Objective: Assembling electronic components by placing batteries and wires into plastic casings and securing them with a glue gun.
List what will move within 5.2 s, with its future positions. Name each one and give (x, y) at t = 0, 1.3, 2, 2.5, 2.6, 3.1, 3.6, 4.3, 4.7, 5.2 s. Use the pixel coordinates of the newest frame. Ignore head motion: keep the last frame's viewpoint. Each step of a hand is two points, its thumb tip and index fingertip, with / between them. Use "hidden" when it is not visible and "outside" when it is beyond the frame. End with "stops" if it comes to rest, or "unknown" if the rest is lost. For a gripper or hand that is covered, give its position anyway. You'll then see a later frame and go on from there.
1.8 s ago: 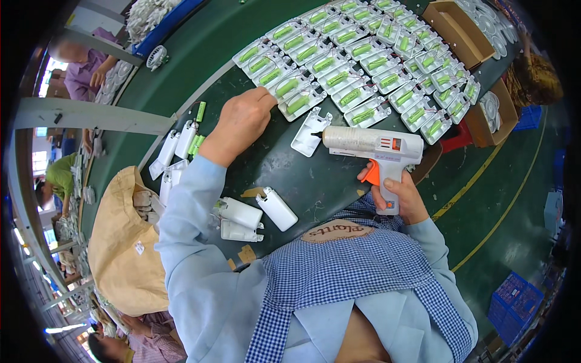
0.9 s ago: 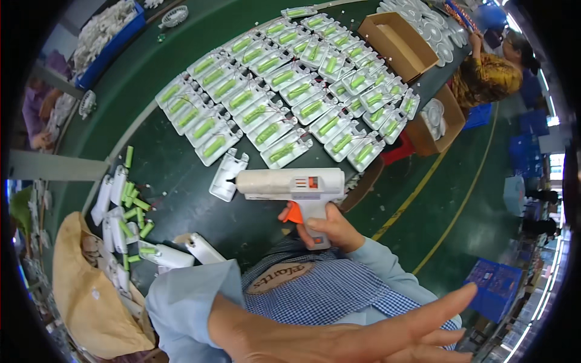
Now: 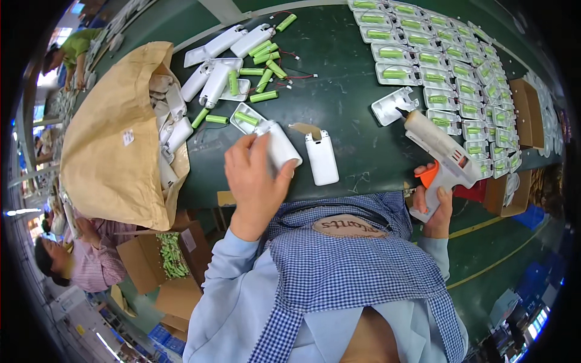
white hot glue gun with orange trigger: (443, 156) (442, 156) (442, 157) (442, 155) (442, 155) (441, 155) (443, 157) (443, 156) (444, 155) (435, 147)
white plastic casing: (321, 159) (342, 167) (343, 154) (356, 158) (369, 156) (369, 167) stops
white plastic casing: (280, 145) (325, 137) (315, 138) (338, 133) (352, 131) (351, 147) stops
white plastic casing: (255, 132) (255, 132) (255, 132) (255, 132) (255, 132) (263, 139) (292, 124) (339, 130) stops
white plastic casing: (247, 119) (247, 119) (247, 119) (247, 119) (247, 119) (247, 119) (295, 97) (322, 104) stops
green battery with wires: (246, 118) (246, 118) (246, 118) (246, 118) (246, 118) (246, 118) (289, 89) (317, 107) (315, 104) (293, 96)
left hand: (288, 162)/(270, 137) (337, 180)/(333, 157) (329, 178)/(325, 178) (338, 155)/(345, 142) (348, 154)/(356, 142) (261, 128)/(271, 118) (281, 108)/(279, 105) (313, 115)/(310, 106) (315, 93)/(317, 91) (299, 82)/(297, 81)

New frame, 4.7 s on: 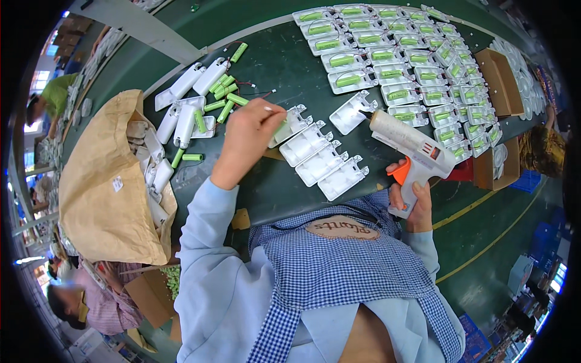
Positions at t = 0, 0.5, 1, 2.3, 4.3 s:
white hot glue gun with orange trigger: (416, 150) (400, 146) (369, 136) (338, 136) (347, 140)
green battery with wires: (278, 128) (260, 122) hidden hidden (272, 126)
left hand: (278, 116)/(280, 113) (262, 107)/(261, 106) (253, 144)/(250, 141) (247, 130)/(247, 124) (231, 144)/(225, 142)
right hand: (417, 184)/(400, 161) (406, 189)/(388, 163) (375, 176)/(365, 162) (340, 171)/(340, 173) (348, 177)/(343, 172)

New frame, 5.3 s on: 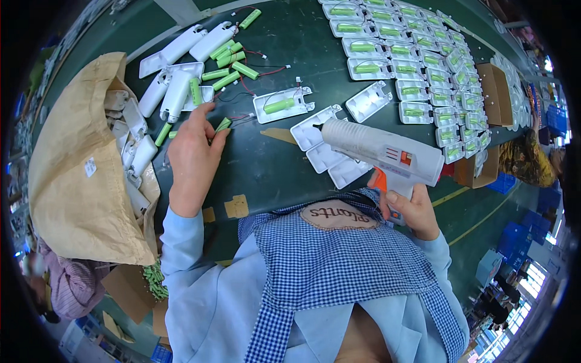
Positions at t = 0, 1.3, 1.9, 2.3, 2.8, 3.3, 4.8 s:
white hot glue gun with orange trigger: (389, 158) (383, 166) (385, 172) (385, 162) (373, 158) stops
green battery with wires: (222, 126) (302, 132) (319, 142) (312, 129) stops
left hand: (222, 133)/(213, 114) (297, 118)/(301, 111) (320, 126)/(319, 123) (271, 113)/(279, 101) outside unknown
right hand: (391, 193)/(378, 178) (383, 204)/(375, 176) (380, 211)/(378, 177) (380, 205)/(375, 177) (373, 197)/(364, 183) (369, 197)/(362, 187) (373, 201)/(366, 182)

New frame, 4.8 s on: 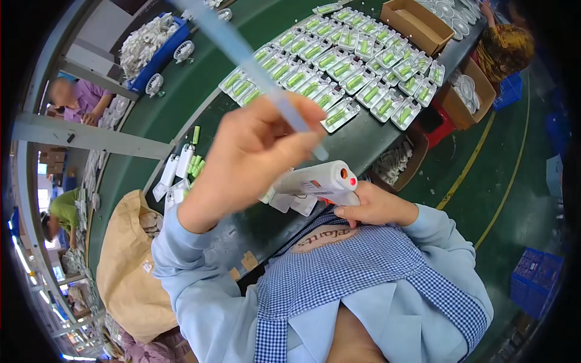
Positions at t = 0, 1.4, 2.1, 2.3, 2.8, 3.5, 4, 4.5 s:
white hot glue gun with orange trigger: (320, 183) (331, 177) (331, 176) (333, 176) (334, 178) (326, 184) stops
long translucent glue stick: (254, 71) (451, 150) (446, 152) (447, 152) (443, 150) (437, 155) (434, 166) (432, 172)
white plastic casing: (266, 187) (266, 187) (266, 187) (266, 187) (266, 187) (260, 185) (292, 56) (330, 40)
white plastic casing: (240, 182) (240, 182) (240, 182) (239, 183) (248, 179) (242, 181) (276, 48) (318, 31)
green battery with wires: (239, 184) (239, 184) (239, 184) (240, 184) (249, 181) (241, 185) (272, 53) hidden
green battery with wires: (268, 188) (268, 188) (268, 188) (268, 188) (268, 188) (258, 189) (287, 61) (326, 43)
left hand: (312, 142)/(316, 121) (241, 201)/(239, 190) (238, 203)/(235, 198) (240, 202)/(236, 199) (253, 202)/(251, 196) (246, 208)/(248, 202) (269, 73)/(271, 71) (307, 47)/(312, 47)
right hand: (337, 214)/(328, 202) (345, 210)/(333, 192) (342, 206)/(338, 201) (344, 207)/(340, 201) (346, 211)/(335, 186) (340, 213)/(328, 205) stops

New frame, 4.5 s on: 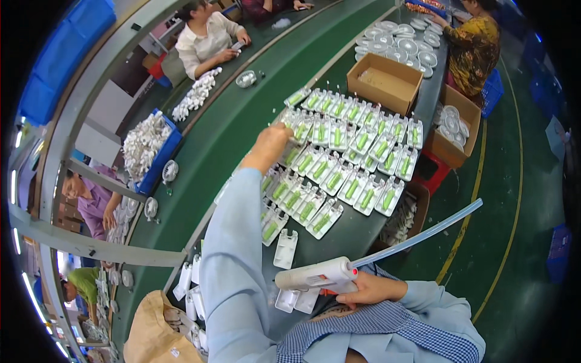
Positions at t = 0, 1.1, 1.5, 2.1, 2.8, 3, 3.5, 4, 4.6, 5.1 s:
white hot glue gun with orange trigger: (321, 277) (351, 275) (349, 276) (357, 262) (365, 240) (357, 242) (356, 243) (362, 241) (353, 249) (357, 243)
long translucent glue stick: (421, 237) (444, 244) (436, 238) (451, 232) (457, 223) (450, 219) (449, 229) (461, 226) (453, 230) (455, 224)
white plastic casing: (285, 249) (284, 241) (268, 281) (272, 263) (283, 238) stops
white plastic casing: (308, 300) (308, 300) (308, 300) (310, 280) (310, 266) stops
white plastic casing: (287, 299) (287, 299) (287, 299) (293, 271) (297, 252) stops
white plastic casing: (196, 263) (196, 263) (196, 263) (196, 263) (196, 263) (196, 263) (196, 263) (201, 255) (207, 266) (205, 266)
white plastic casing: (184, 271) (184, 271) (184, 271) (184, 271) (184, 271) (184, 271) (184, 271) (189, 269) (195, 267) hidden
green battery with wires: (219, 273) (219, 273) (219, 273) (219, 273) (219, 273) (219, 273) (227, 271) (278, 278) stops
green battery with wires: hidden (214, 283) (214, 283) (214, 283) (214, 283) (215, 282) (232, 283) (251, 284) stops
green battery with wires: hidden hidden hidden hidden (210, 269) (210, 269) (217, 268) (250, 269) stops
green battery with wires: hidden hidden hidden hidden (206, 265) (206, 265) (213, 266) (244, 264) stops
green battery with wires: hidden hidden hidden hidden (202, 266) (202, 266) (210, 265) (239, 263) stops
left hand: (284, 139)/(288, 139) (278, 259)/(278, 254) (260, 296)/(260, 290) (303, 282)/(289, 276) (285, 280)/(277, 272) (223, 287)/(213, 279) (225, 267)/(211, 264) (199, 261)/(185, 250) (210, 271)/(191, 258) (208, 271)/(196, 261)
right hand: (336, 301)/(327, 294) (363, 304)/(350, 277) (362, 302)/(348, 279) (368, 292)/(356, 272) (372, 272)/(361, 252) (368, 273)/(357, 255) (365, 277)/(359, 257) (371, 276)/(360, 254) (361, 280)/(350, 257) (366, 276)/(355, 249)

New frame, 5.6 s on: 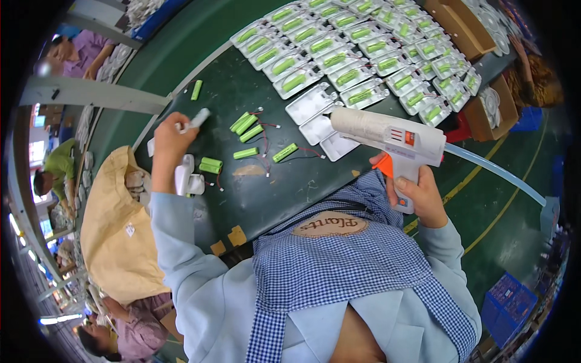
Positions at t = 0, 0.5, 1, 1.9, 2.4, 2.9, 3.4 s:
white hot glue gun with orange trigger: (396, 141) (396, 141) (396, 135) (420, 105) (419, 105) (419, 102) (404, 108)
long translucent glue stick: (499, 169) (498, 171) (501, 154) (523, 119) (521, 122) (519, 117) (508, 114)
white plastic casing: (197, 121) (213, 120) (214, 134) (389, 124) (390, 125) (397, 121) hidden
left hand: (195, 129)/(185, 124) (218, 128)/(214, 105) (208, 150)/(206, 146) (386, 143)/(387, 137) (388, 147)/(399, 131) (391, 140)/(394, 129) (401, 142)/(408, 124)
right hand: (397, 181)/(384, 156) (398, 183)/(386, 156) (403, 175)/(388, 151) (434, 153)/(414, 137) (433, 153)/(415, 136) (431, 148)/(412, 131) (411, 153)/(397, 142)

